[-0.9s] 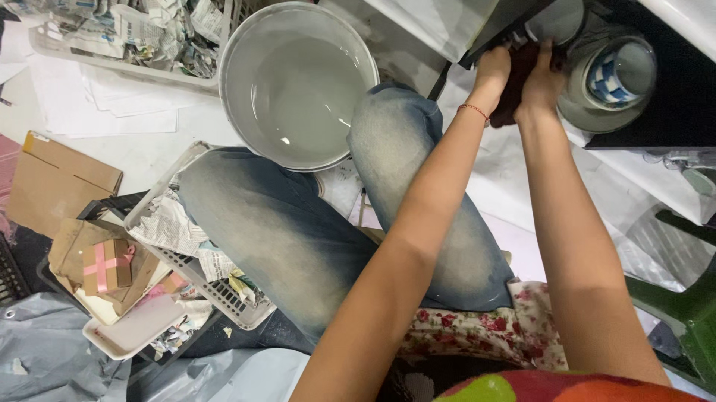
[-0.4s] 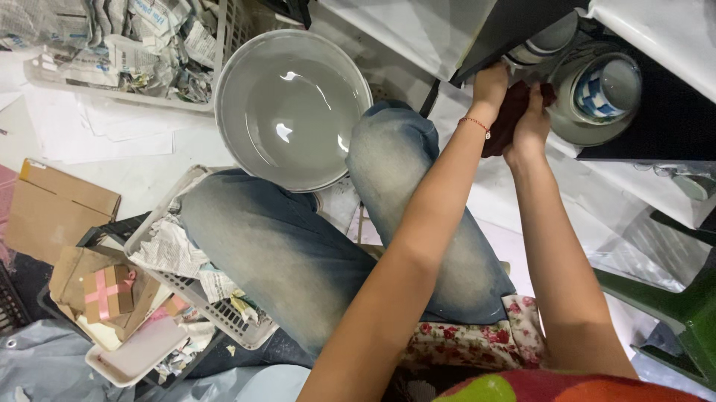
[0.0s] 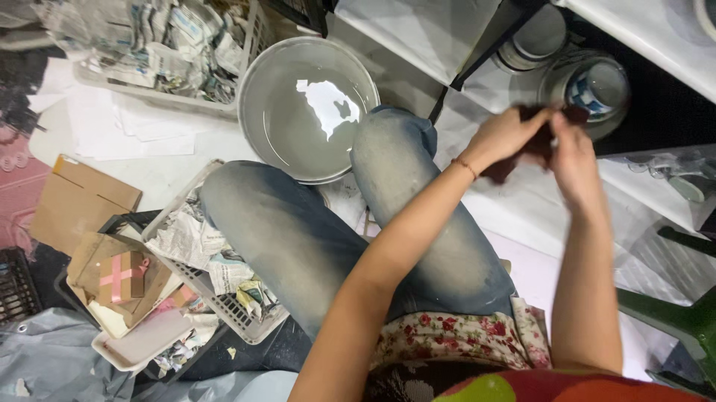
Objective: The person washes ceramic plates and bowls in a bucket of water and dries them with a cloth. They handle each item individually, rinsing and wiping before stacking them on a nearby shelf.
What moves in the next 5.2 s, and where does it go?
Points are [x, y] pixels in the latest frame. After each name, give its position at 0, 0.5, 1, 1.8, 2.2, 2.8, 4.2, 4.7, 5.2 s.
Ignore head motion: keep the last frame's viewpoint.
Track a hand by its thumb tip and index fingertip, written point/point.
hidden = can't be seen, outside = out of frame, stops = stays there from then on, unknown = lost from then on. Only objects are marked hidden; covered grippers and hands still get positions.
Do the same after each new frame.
dark red cloth: [535, 140] [647, 117] outside outside outside outside outside hidden hidden
small white ceramic bowl: hidden outside outside outside outside outside [404, 102] [313, 121] [322, 124]
left hand: [545, 116]/[544, 109] [623, 67]/[602, 57] outside outside outside outside [388, 81]/[391, 64] [308, 113]/[318, 118] [315, 127]/[328, 125]
right hand: [558, 119]/[543, 135] outside [638, 31]/outside [674, 20]/[701, 3] [676, 11]/outside outside [400, 108]/[424, 64] [323, 120]/[333, 127] [325, 136]/[333, 108]

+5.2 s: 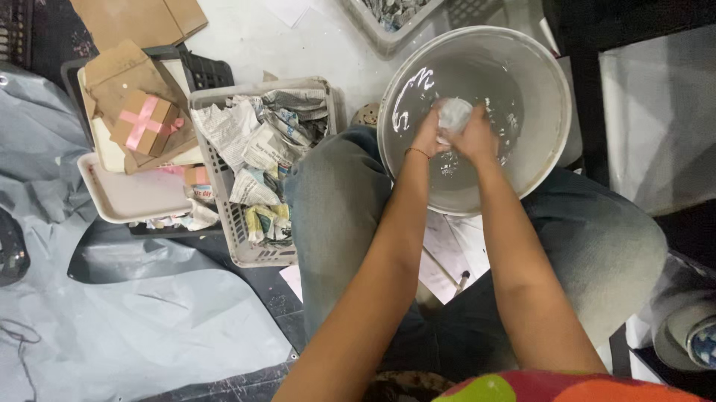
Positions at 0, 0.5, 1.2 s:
small white ceramic bowl: [454, 115] [439, 99] [452, 125]
left hand: [440, 102]/[451, 108] [416, 92]/[430, 94] [436, 108]/[437, 114]
right hand: [446, 128]/[477, 106] [435, 135]/[437, 111] [458, 119]/[463, 120]

